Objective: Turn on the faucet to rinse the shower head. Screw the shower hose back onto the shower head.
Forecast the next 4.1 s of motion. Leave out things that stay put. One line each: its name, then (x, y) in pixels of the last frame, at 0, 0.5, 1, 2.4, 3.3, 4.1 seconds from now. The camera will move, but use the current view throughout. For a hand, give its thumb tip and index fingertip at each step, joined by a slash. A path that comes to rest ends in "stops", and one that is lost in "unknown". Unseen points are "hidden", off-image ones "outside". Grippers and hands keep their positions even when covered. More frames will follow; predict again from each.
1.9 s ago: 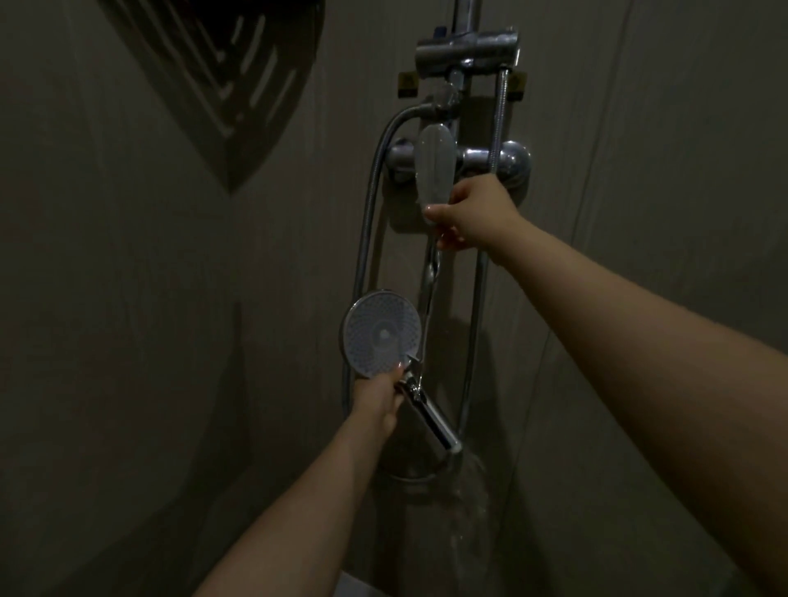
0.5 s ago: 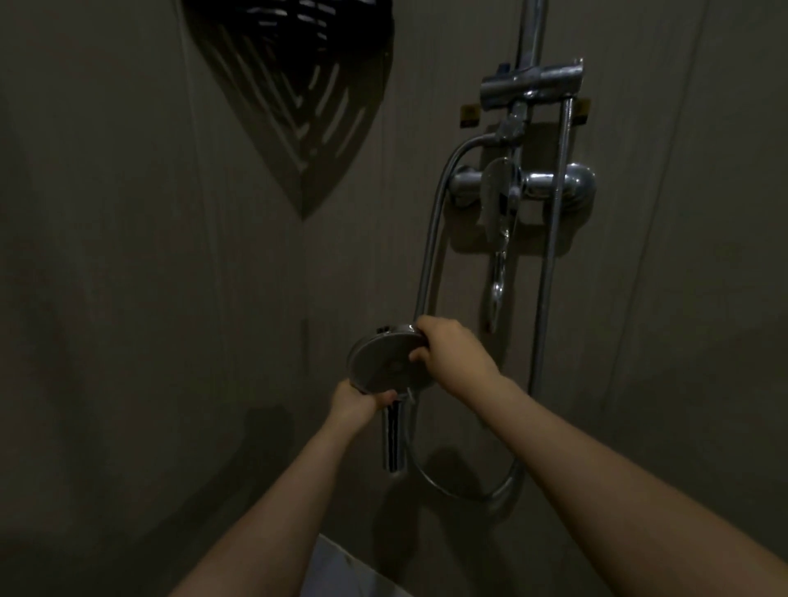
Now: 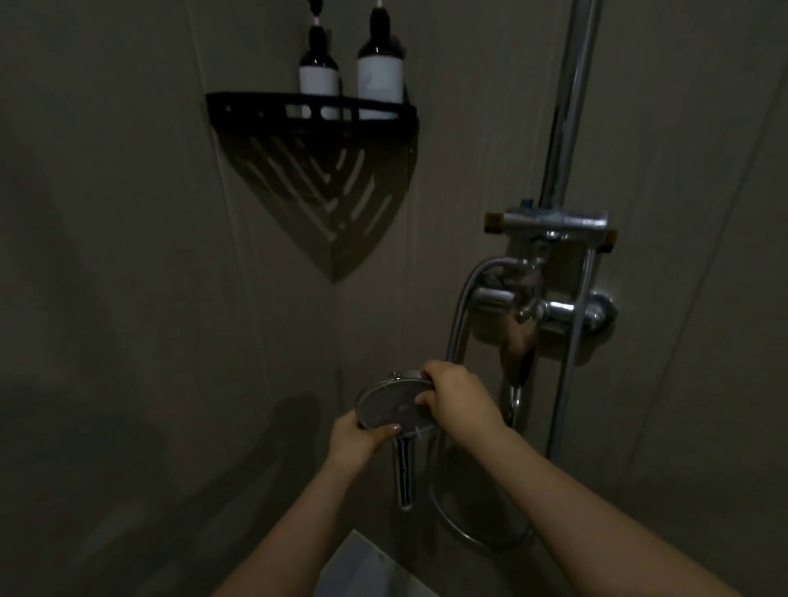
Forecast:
round chrome shower head: (398, 410) (362, 237) outside (456, 42) (444, 42) outside
flexible metal shower hose: (561, 412) (561, 412) (561, 412) (538, 465) (590, 449) (434, 357)
left hand: (394, 433)/(381, 416) (362, 281)/(346, 258) outside (477, 118)/(491, 102) (476, 118)/(490, 97) outside
right hand: (417, 391)/(420, 381) (391, 186)/(395, 178) outside (569, 281)/(562, 278) (629, 165)/(631, 168) outside

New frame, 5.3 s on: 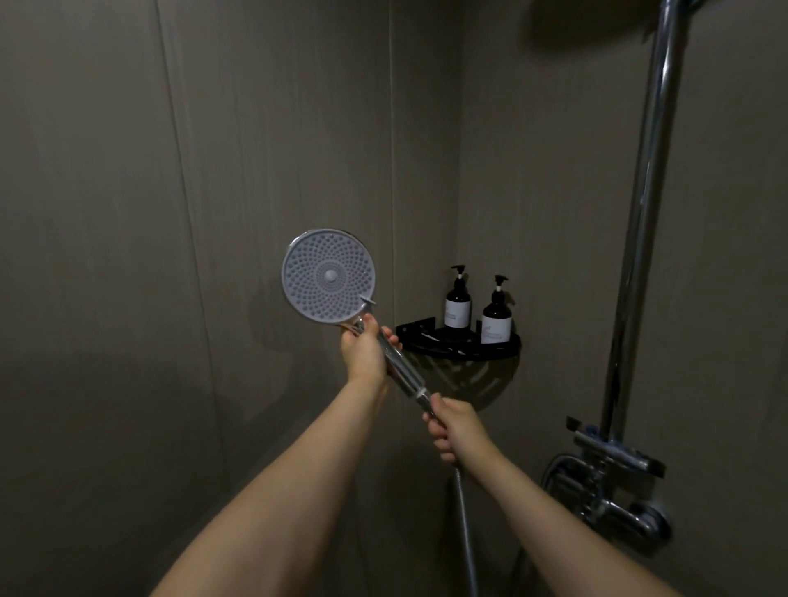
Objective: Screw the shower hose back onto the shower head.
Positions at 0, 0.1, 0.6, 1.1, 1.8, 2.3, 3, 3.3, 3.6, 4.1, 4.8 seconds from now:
round chrome shower head: (332, 282) (331, 284) (333, 283) (334, 280) (347, 268) (337, 270) (341, 273) (340, 275) stops
right hand: (431, 394)/(426, 418) (431, 392)/(427, 412) (422, 394)/(428, 424) (412, 392)/(419, 420) (397, 406)/(421, 420) (424, 392)/(425, 399) (425, 387)/(424, 392) (442, 376)/(430, 398) (425, 390)/(434, 394) (435, 376)/(428, 393) (421, 385)/(428, 393)

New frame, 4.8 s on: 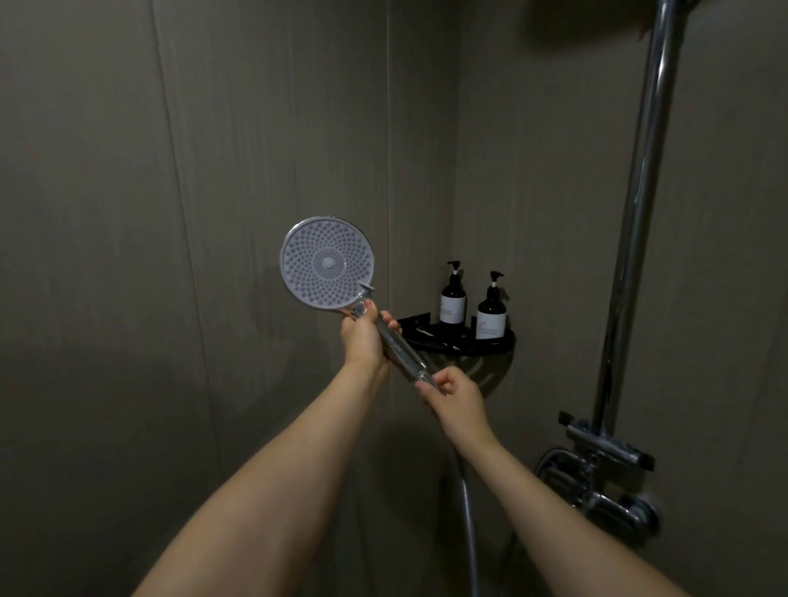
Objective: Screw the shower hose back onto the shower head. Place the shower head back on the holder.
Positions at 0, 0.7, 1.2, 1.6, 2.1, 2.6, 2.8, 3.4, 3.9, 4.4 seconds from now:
round chrome shower head: (330, 268) (327, 270) (338, 274) (359, 270) (378, 268) (390, 271) (397, 272) (407, 270) (411, 290) (430, 348)
flexible metal shower hose: (469, 519) (463, 527) (466, 532) (476, 533) (475, 532) (498, 543) (491, 541) (479, 544) (498, 565) outside
left hand: (375, 304)/(374, 307) (371, 306)/(369, 309) (377, 311)/(376, 316) (398, 306)/(399, 313) (412, 309)/(414, 315) (444, 310)/(436, 319) (449, 317)/(441, 325) (463, 321)/(450, 330) (464, 335)/(455, 343) (454, 392)/(455, 399)
right hand: (416, 380)/(423, 387) (414, 380)/(423, 389) (417, 379)/(416, 401) (452, 371)/(438, 394) (458, 377)/(444, 411) (437, 403)/(442, 412) (432, 417)/(449, 426) (429, 432)/(446, 430) (441, 441)/(450, 438) (446, 486)/(460, 481)

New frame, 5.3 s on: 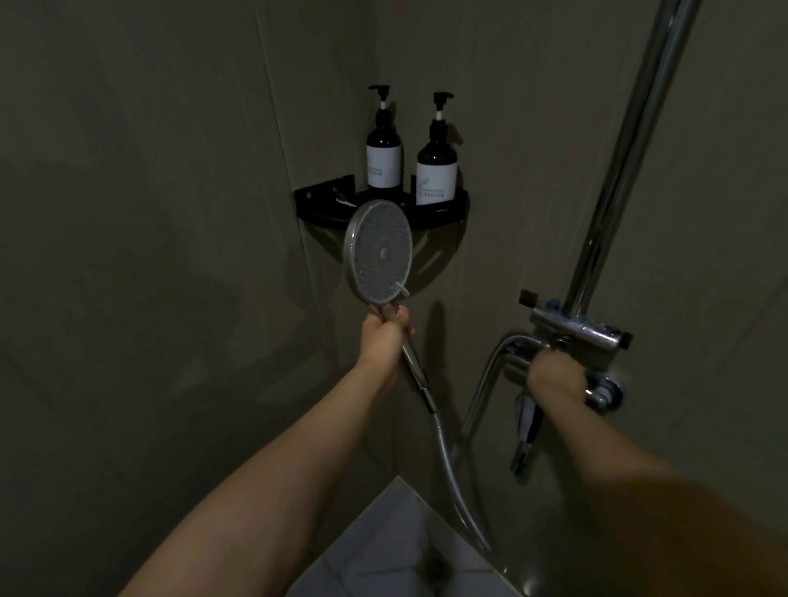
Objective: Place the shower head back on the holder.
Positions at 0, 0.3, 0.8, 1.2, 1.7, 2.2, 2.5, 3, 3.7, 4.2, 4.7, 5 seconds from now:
round chrome shower head: (380, 259) (405, 256) (417, 262) (407, 267) (387, 329) (386, 336) (407, 343) (406, 349) (406, 356) stops
flexible metal shower hose: (458, 499) (457, 486) (456, 485) (457, 489) (457, 520) (451, 572) (449, 559) (457, 548) (453, 569) stops
left hand: (404, 312)/(405, 312) (422, 309)/(423, 308) (432, 315)/(433, 313) (421, 317)/(425, 310) (411, 376)/(414, 364) (390, 385)/(387, 380) (409, 391)/(405, 384) (409, 398)/(404, 395) (408, 406)/(402, 402) (403, 409)/(403, 406) stops

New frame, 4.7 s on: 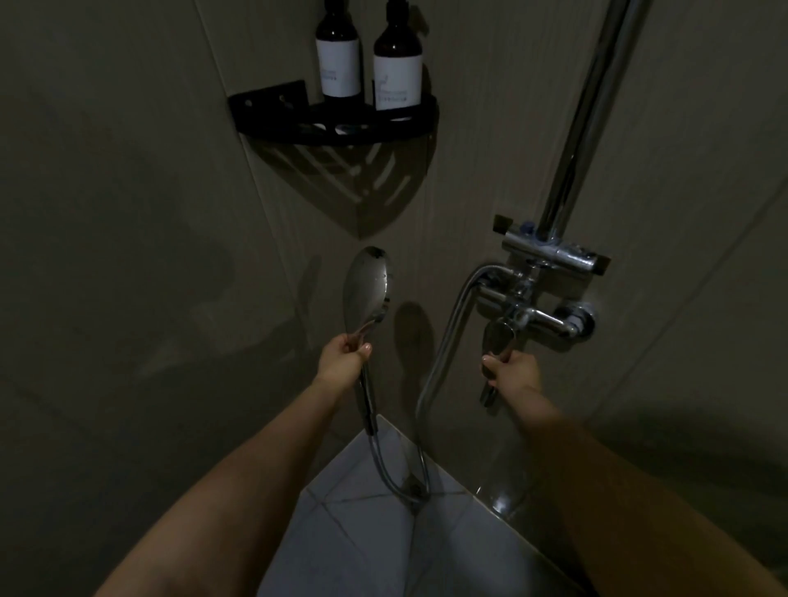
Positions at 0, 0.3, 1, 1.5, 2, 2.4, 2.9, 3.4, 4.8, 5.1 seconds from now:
round chrome shower head: (367, 293) (367, 295) (362, 300) (363, 301) (374, 288) (382, 252) (383, 245) (458, 218) (707, 153) (707, 114)
flexible metal shower hose: (417, 499) (416, 497) (412, 504) (411, 501) (412, 503) (412, 496) (413, 498) (408, 480) (562, 429) (550, 398)
left hand: (367, 347)/(366, 345) (367, 348)/(367, 347) (361, 351)/(361, 348) (363, 353)/(362, 349) (370, 340)/(370, 336) (375, 306)/(380, 304) (369, 298)/(373, 293) (422, 280)/(436, 271) (659, 216)/(658, 203) (658, 223)/(661, 204)
right hand: (480, 361)/(485, 362) (482, 361)/(480, 363) (480, 362)/(482, 364) (481, 363)/(484, 362) (487, 361)/(495, 381) (475, 366)/(479, 386) (458, 316)/(456, 324) (482, 196)/(515, 157) (747, 131)/(785, 88) (746, 78)/(776, 47)

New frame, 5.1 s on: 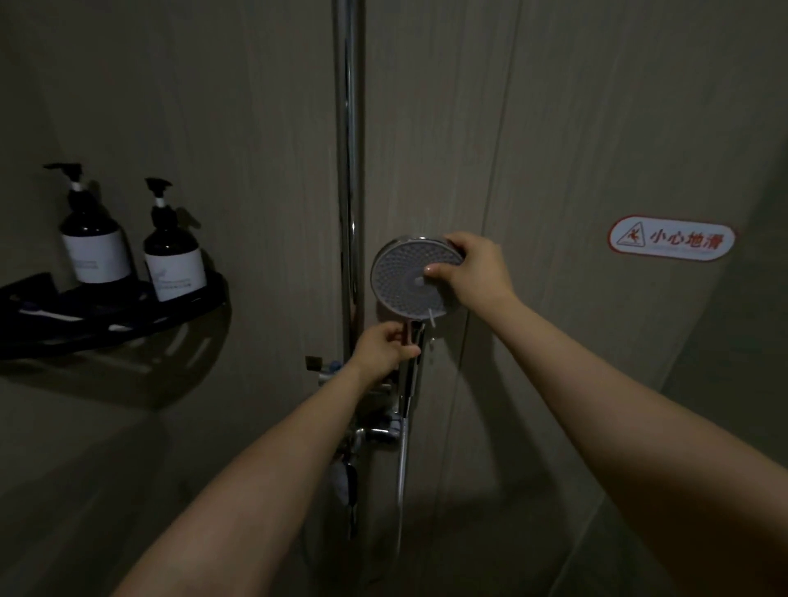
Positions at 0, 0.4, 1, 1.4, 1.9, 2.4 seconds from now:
round chrome shower head: (416, 283) (403, 260) (404, 239) (406, 241) (399, 240) (389, 269)
flexible metal shower hose: (399, 517) (403, 494) (406, 493) (403, 494) (415, 503) (407, 495)
left hand: (417, 349)/(415, 335) (402, 324)/(407, 310) (407, 337)/(403, 315) (402, 333)/(396, 309) (397, 334)/(389, 313) (394, 357)/(384, 337)
right hand: (425, 269)/(432, 252) (412, 246)/(419, 231) (414, 219)/(419, 203) (421, 225)/(425, 204) (411, 221)/(415, 205) (401, 252)/(406, 230)

